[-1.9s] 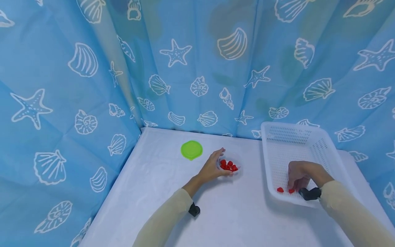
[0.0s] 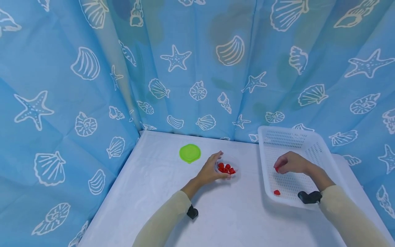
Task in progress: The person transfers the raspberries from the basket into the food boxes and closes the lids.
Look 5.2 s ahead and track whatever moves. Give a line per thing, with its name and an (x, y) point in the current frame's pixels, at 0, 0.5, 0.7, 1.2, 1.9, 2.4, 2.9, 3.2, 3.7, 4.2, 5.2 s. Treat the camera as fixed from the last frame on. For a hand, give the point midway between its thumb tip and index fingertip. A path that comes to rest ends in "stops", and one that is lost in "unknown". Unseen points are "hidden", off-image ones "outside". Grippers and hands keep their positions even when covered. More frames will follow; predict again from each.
red raspberry: (277, 169) (273, 155) (268, 152) (253, 146) (236, 152) (233, 160) (230, 165) (230, 166) (230, 167) hidden hidden
right hand: (275, 168) (270, 155) (267, 152) (253, 146) (236, 152) (233, 160) (231, 164) (231, 166) (231, 165) (244, 144) (270, 167)

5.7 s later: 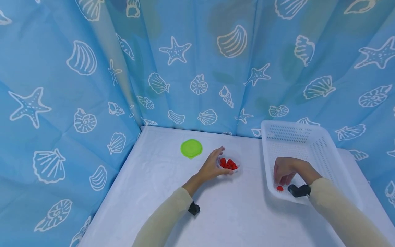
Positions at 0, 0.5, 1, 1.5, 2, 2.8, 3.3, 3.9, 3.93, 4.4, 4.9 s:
red raspberry: (280, 188) (280, 189) (280, 191) (278, 185) (274, 171) (276, 147) (274, 142) (259, 142) (257, 141) (242, 141) (230, 147)
right hand: (274, 178) (275, 182) (275, 184) (274, 179) (273, 170) (275, 146) (275, 142) (259, 141) (258, 141) (242, 141) (232, 146)

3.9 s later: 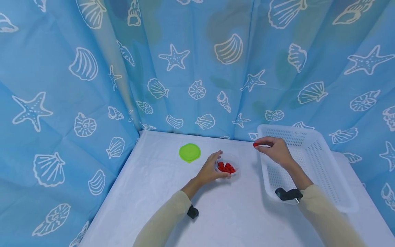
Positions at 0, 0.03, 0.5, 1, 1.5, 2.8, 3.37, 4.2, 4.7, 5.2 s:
red raspberry: (256, 145) (254, 144) (239, 144) (228, 150) (226, 158) (226, 161) hidden hidden hidden hidden
clear plastic food box: (227, 167) (227, 167) (226, 166) (226, 166) (226, 167) (226, 166) (226, 166) (228, 167) (224, 168) (218, 171)
left hand: (229, 160) (229, 160) (229, 160) (228, 160) (228, 160) (228, 160) (228, 160) (226, 155) (217, 159) (212, 164)
right hand: (256, 144) (255, 144) (240, 144) (230, 149) (228, 157) (226, 161) (230, 152) (238, 156) (235, 158) (232, 165)

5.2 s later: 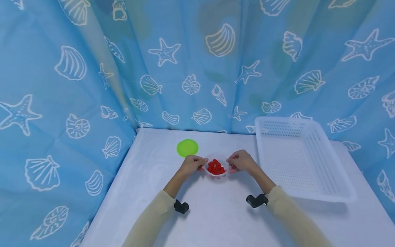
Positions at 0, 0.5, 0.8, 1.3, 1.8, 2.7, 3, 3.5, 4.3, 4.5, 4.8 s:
green plastic lid: (188, 148) (188, 148) (188, 148) (188, 148) (188, 148) (186, 158) (187, 158) (188, 159) (191, 167) (192, 165) (192, 163)
left hand: (210, 159) (205, 158) (206, 159) (195, 149) (184, 141) (189, 148) (193, 150) (196, 158) (199, 164) (200, 161) (199, 159)

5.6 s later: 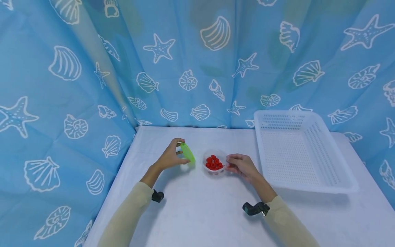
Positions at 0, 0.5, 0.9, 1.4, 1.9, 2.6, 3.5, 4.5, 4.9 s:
green plastic lid: (188, 154) (188, 158) (189, 159) (191, 160) (193, 161) (190, 160) (206, 158) (212, 158) (214, 159)
left hand: (191, 150) (187, 154) (183, 157) (184, 158) (187, 161) (184, 154) (199, 151) (203, 152) (205, 153)

